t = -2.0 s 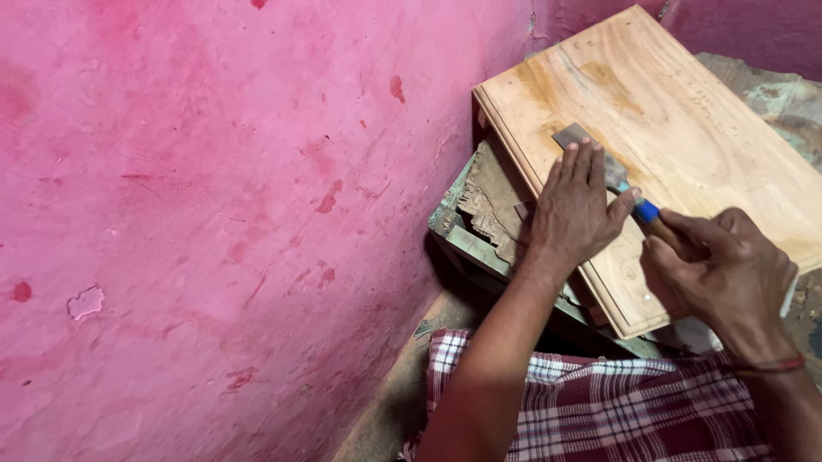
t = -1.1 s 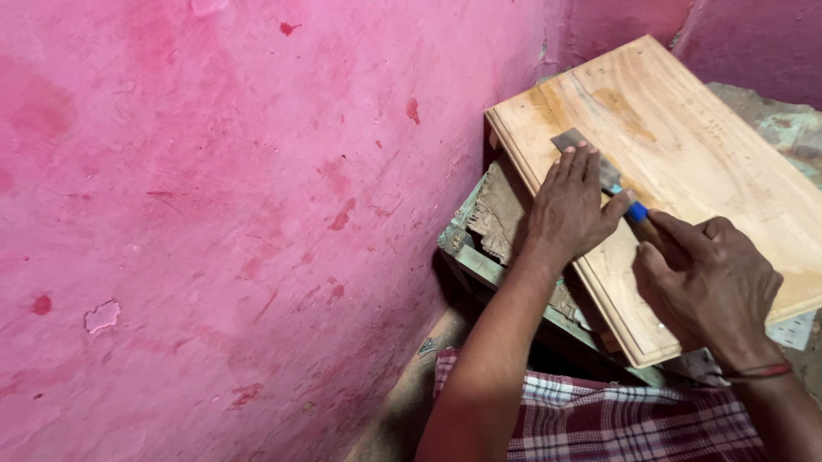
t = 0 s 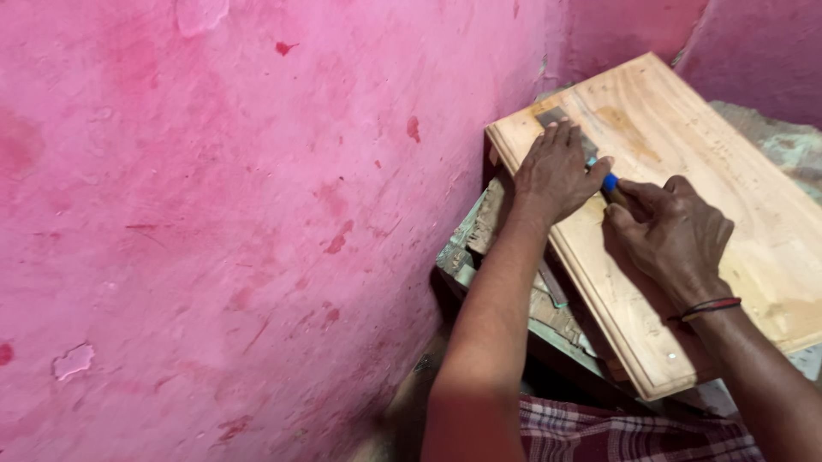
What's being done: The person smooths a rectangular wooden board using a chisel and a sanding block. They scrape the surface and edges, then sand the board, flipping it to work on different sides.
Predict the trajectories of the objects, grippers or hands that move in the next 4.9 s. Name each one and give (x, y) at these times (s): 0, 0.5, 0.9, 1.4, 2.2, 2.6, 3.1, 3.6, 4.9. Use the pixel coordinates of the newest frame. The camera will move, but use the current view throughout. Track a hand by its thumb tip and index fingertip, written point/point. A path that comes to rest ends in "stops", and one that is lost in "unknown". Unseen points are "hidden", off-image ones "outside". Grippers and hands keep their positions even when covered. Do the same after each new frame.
wide chisel with wooden handle and blue collar: (608, 181) (600, 175) (605, 179) (615, 204) (603, 191) (601, 198) (603, 191) (598, 185) (606, 217)
left hand: (612, 158)/(571, 121) (599, 157)/(562, 121) (601, 158)/(566, 123) (613, 176)/(577, 136) (601, 166)/(564, 129) (593, 161)/(563, 127) (596, 156)/(566, 126) (594, 147)/(562, 119) (592, 174)/(566, 141)
right hand: (615, 212)/(629, 187) (607, 201)/(618, 183) (614, 220)/(621, 179) (626, 251)/(645, 218) (610, 238)/(625, 194) (613, 244)/(628, 205) (622, 238)/(627, 203) (613, 229)/(621, 192) (613, 264)/(628, 224)

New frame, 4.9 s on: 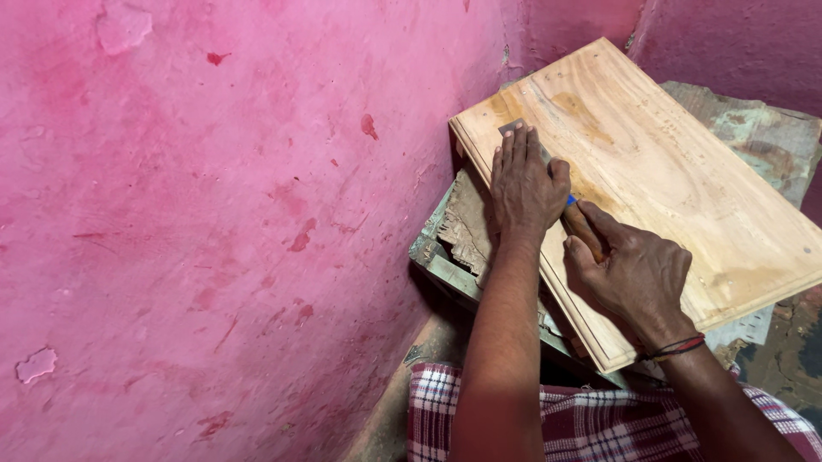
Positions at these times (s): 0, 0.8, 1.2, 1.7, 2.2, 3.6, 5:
wide chisel with wooden handle and blue collar: (568, 199) (569, 199) (569, 199) (570, 198) (570, 198) (681, 161) (670, 158)
left hand: (553, 158)/(527, 127) (553, 159)/(527, 127) (554, 158)/(528, 125) (555, 157)/(528, 124) (555, 158)/(529, 126) (564, 153)/(522, 126) (527, 240)/(506, 227)
right hand: (573, 244)/(586, 204) (572, 244)/(584, 206) (574, 249)/(597, 216) (575, 246)/(596, 214) (574, 245)/(597, 217) (687, 208)/(714, 196) (591, 194)/(596, 195)

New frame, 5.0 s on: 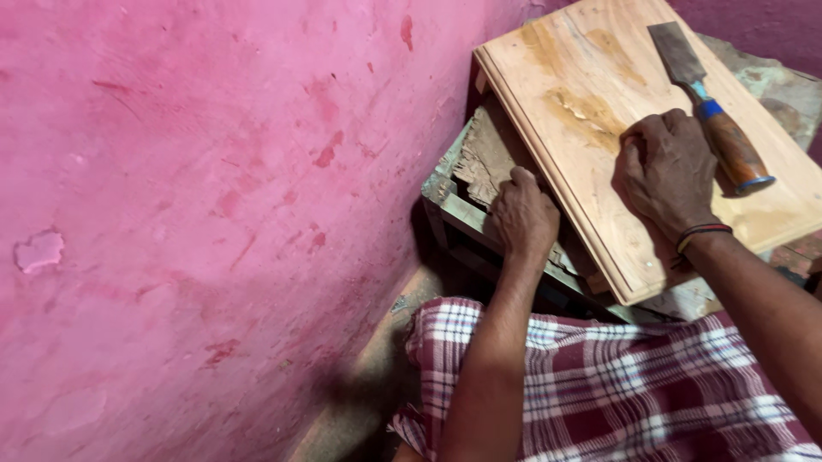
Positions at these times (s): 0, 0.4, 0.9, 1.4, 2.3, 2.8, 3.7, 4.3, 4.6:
small flat brown sanding block: hidden (546, 208) (553, 194) (562, 205) (556, 197) (586, 244) (597, 267) (601, 283) (614, 294)
left hand: (544, 196)/(523, 181) (525, 161)/(531, 176) (546, 168)/(543, 179) (542, 168)/(553, 188) (552, 181)/(549, 204) (578, 218)/(579, 235) (589, 239)/(588, 264) (598, 255)/(590, 249) (605, 267)/(600, 269)
right hand: (629, 146)/(632, 148) (625, 136)/(629, 139) (631, 137)/(635, 139) (632, 136)/(635, 139) (633, 137)/(638, 139) (629, 145)/(634, 143) (631, 141)/(634, 140) (650, 222)/(647, 217) (658, 211)/(651, 212)

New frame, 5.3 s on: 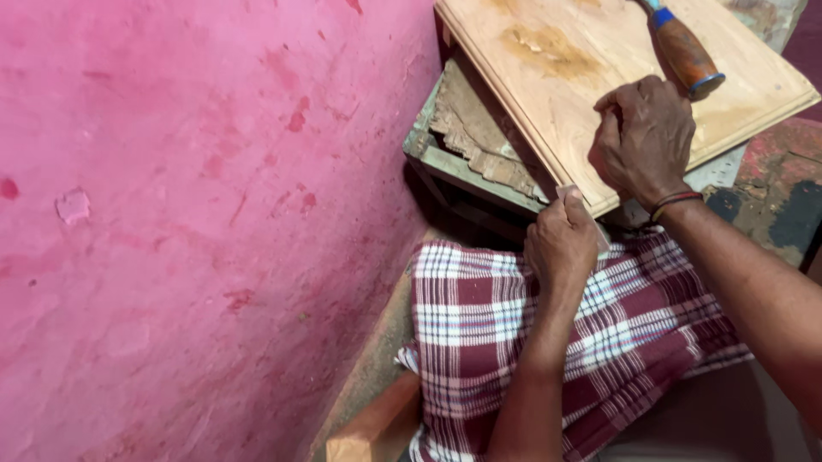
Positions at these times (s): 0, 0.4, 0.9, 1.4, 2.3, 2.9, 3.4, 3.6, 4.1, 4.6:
small flat brown sanding block: (586, 219) (576, 202) (590, 207) (598, 216) (572, 195) (590, 217) (574, 188) (589, 215) (568, 188) (577, 195)
left hand: (575, 194)/(580, 210) (563, 173)/(572, 189) (563, 173)/(571, 198) (572, 183)/(575, 206) (557, 165)/(558, 186) (564, 184)/(573, 203) (558, 162)/(560, 185) (569, 181)/(574, 200) (555, 157)/(557, 178) (559, 169)/(567, 189)
right hand: (613, 119)/(610, 118) (617, 117)/(610, 120) (624, 118)/(617, 119) (629, 119)/(623, 122) (624, 123)/(614, 123) (626, 121)/(618, 119) (626, 115)/(622, 117) (624, 113)/(622, 115) (630, 118)/(623, 118) (627, 111)/(625, 110)

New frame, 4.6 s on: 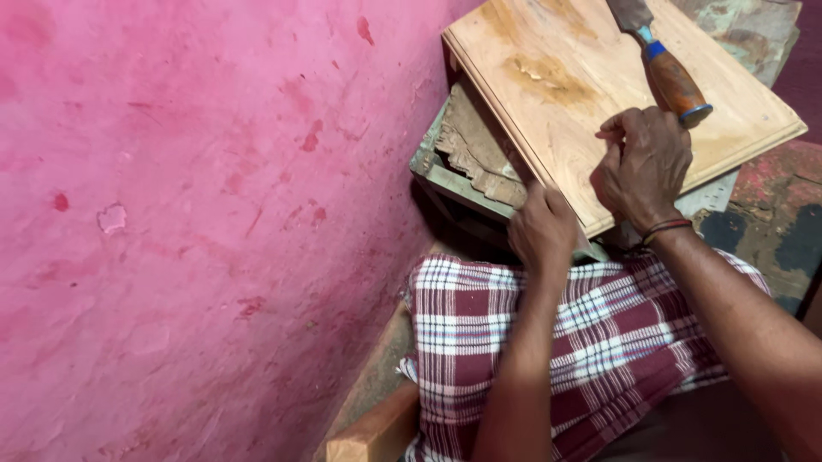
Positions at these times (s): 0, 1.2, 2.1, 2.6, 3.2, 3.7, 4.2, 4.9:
small flat brown sanding block: (568, 217) (575, 225) (582, 245) (568, 231) (567, 217) (554, 198) (531, 171) (517, 155)
left hand: (551, 192)/(559, 211) (555, 200)/(564, 218) (561, 212)/(569, 232) (551, 200)/(554, 215) (547, 190)/(556, 206) (535, 173)/(541, 188) (508, 142)/(514, 160) (497, 131)/(506, 145)

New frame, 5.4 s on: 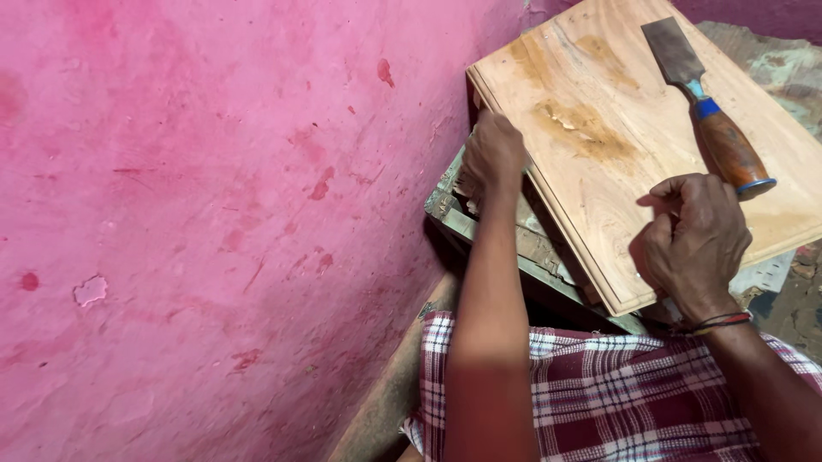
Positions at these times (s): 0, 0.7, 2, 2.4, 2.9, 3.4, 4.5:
small flat brown sanding block: (518, 144) (517, 152) (532, 177) (558, 224) (623, 227) (663, 195) (666, 194)
left hand: (498, 114)/(502, 125) (501, 128)/(508, 148) (519, 149)/(524, 170) (547, 197)/(547, 217) (598, 195)/(600, 223) (581, 223)/(536, 187) (542, 108)/(490, 93)
right hand: (667, 206)/(663, 212) (672, 208)/(664, 211) (673, 207)/(666, 215) (674, 205)/(666, 214) (607, 253)/(613, 192) (647, 203)/(668, 165) (653, 201)/(664, 167)

